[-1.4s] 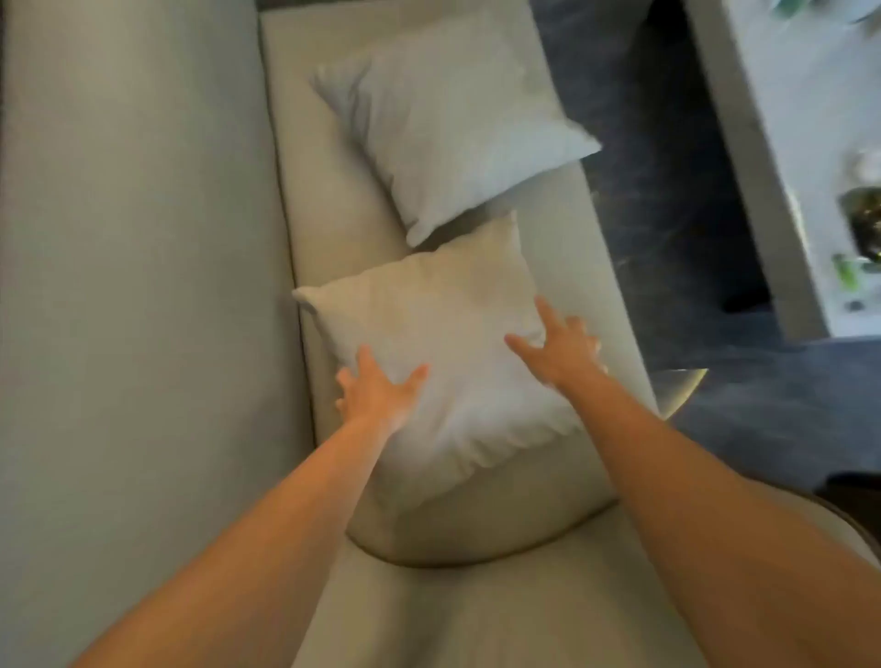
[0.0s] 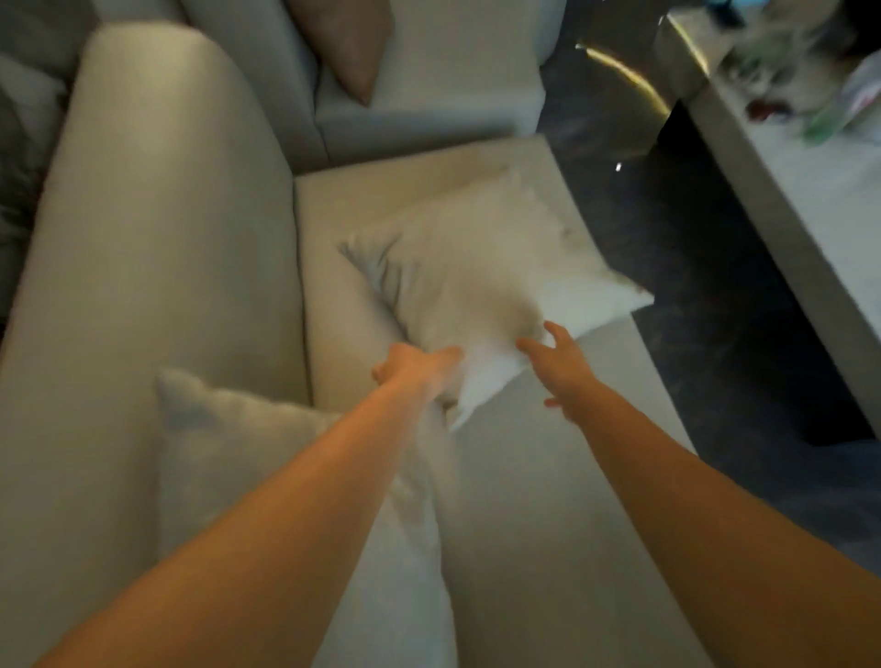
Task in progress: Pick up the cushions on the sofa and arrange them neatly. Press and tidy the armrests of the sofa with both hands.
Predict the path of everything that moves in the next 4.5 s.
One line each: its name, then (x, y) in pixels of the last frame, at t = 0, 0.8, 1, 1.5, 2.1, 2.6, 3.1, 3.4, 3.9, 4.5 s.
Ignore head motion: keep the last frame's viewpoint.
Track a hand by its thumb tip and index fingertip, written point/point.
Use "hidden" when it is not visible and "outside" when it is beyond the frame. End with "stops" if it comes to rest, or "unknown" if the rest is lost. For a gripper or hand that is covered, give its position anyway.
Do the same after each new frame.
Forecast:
off-white square cushion: (489, 282) (430, 251) (320, 220) (275, 208) (290, 231) stops
cream curved sofa section: (482, 510) (482, 510) (482, 510) (482, 510) (482, 510) (482, 510) (482, 510) (496, 601) (483, 555) (444, 488)
left hand: (464, 352)/(420, 364) (411, 199)/(359, 179) (313, 162)/(259, 121) (259, 260)/(244, 229) outside outside outside outside outside outside
right hand: (518, 337)/(543, 322) (492, 245)/(498, 271) (376, 244)/(375, 275) (345, 293)/(351, 302) (423, 645)/(436, 592) outside unknown

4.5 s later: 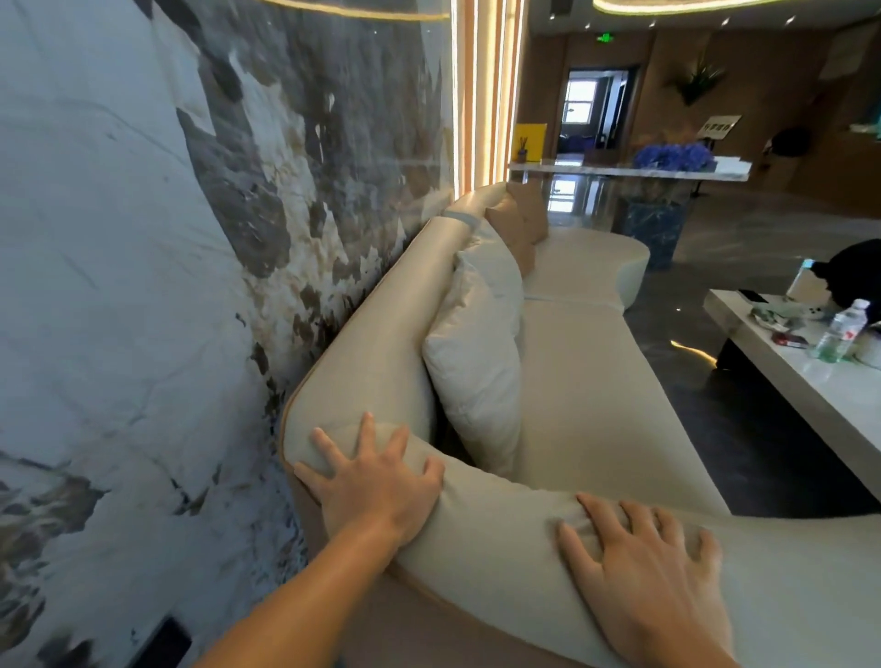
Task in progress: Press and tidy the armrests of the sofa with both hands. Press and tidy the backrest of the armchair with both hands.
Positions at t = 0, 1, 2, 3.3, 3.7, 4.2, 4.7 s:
cream curved sofa section: (537, 455) (525, 442) outside stops
left hand: (432, 454)/(404, 427) (452, 460)/(433, 452) (449, 463)/(435, 461) unknown
right hand: (566, 515)/(580, 481) (478, 480)/(501, 477) (456, 561)/(484, 500) unknown

